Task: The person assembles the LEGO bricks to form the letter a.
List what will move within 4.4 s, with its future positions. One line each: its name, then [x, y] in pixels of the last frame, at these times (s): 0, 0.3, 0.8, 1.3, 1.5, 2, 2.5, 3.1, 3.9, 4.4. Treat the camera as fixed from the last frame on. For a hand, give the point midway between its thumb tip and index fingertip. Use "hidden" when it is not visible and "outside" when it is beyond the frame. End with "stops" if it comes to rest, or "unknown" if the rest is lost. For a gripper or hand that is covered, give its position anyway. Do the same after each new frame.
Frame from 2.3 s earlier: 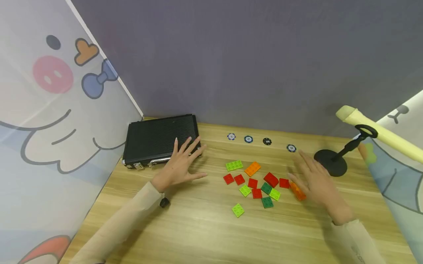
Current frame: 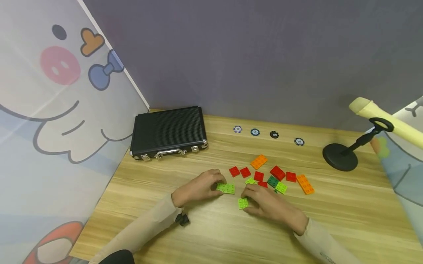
long lime green brick: [225, 188] [229, 193] [232, 196] stops
square red brick: [234, 172] [234, 172] [234, 172] [234, 172] [234, 172] [234, 172] [234, 172] [237, 173] [223, 192] [226, 196]
left hand: [224, 193] [227, 198] [232, 201] [233, 202] [233, 202] [233, 203] [236, 171] [238, 177] [225, 199] [227, 202]

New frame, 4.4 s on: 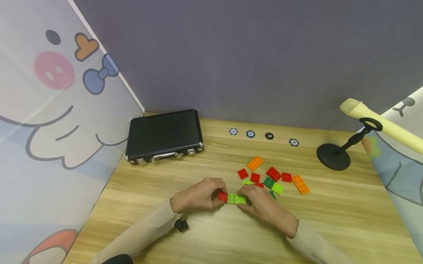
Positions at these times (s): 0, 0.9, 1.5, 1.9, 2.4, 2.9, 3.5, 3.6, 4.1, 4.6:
square lime green brick: [247, 183] [247, 183] [247, 183] [247, 183] [247, 183] [247, 183] [234, 192] [230, 196] [225, 195] [225, 196]
right hand: [237, 206] [237, 205] [237, 205] [237, 205] [238, 205] [245, 188] [232, 198] [228, 202] [223, 201] [224, 200]

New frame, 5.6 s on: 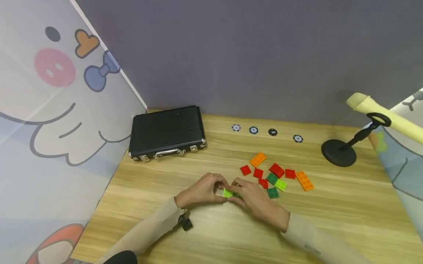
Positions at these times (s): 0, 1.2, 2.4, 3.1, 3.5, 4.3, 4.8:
long lime green brick: hidden [238, 195] [239, 197] [238, 183] [238, 182] [237, 178] [237, 178]
square lime green brick: [227, 193] [229, 193] [230, 194] [230, 179] [229, 179] stops
square red brick: [246, 170] [246, 173] [249, 197] [248, 181] [248, 182] [247, 178] [246, 177]
left hand: [227, 198] [227, 198] [228, 199] [228, 186] [228, 184] [226, 181] [226, 181]
right hand: [226, 198] [245, 177] [248, 204] [246, 188] [245, 186] [257, 175] [255, 174]

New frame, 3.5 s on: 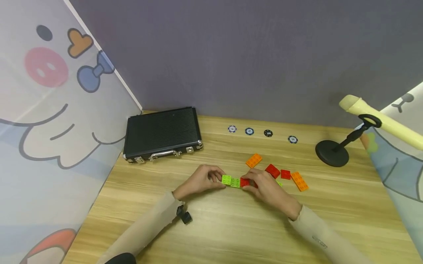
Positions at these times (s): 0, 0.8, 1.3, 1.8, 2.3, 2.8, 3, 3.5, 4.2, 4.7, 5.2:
square red brick: hidden [254, 174] [254, 171] [232, 175] [228, 175] stops
square red brick: [259, 185] [259, 185] [259, 185] hidden hidden hidden hidden hidden hidden [259, 184] [254, 175]
right hand: [242, 187] [253, 176] [252, 175] [229, 180] [224, 179] [223, 179] [223, 179] [223, 180] [233, 175] [259, 191] [252, 181]

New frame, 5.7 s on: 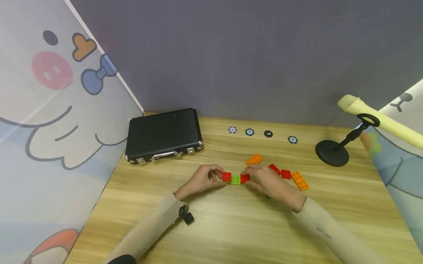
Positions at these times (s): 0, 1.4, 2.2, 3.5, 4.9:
square dark green brick: hidden [271, 193] [267, 190] [245, 177] [245, 177]
right hand: [244, 183] [268, 200] [264, 196] [243, 181] [278, 190]

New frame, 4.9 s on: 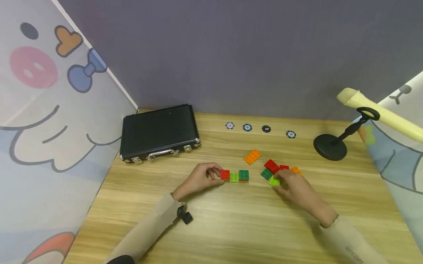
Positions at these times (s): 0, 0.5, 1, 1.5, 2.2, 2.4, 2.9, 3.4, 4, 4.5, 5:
square lime green brick: [274, 181] [251, 175] [225, 173] stops
square red brick: [284, 168] [284, 168] [284, 168] [284, 168] [284, 168] [284, 168] [284, 168] [284, 168] [260, 167] [246, 172] [246, 172]
right hand: [277, 187] [251, 181] [224, 178] [223, 181] [224, 181] [224, 181] [273, 168] [284, 172] [259, 170] [244, 178] [242, 178]

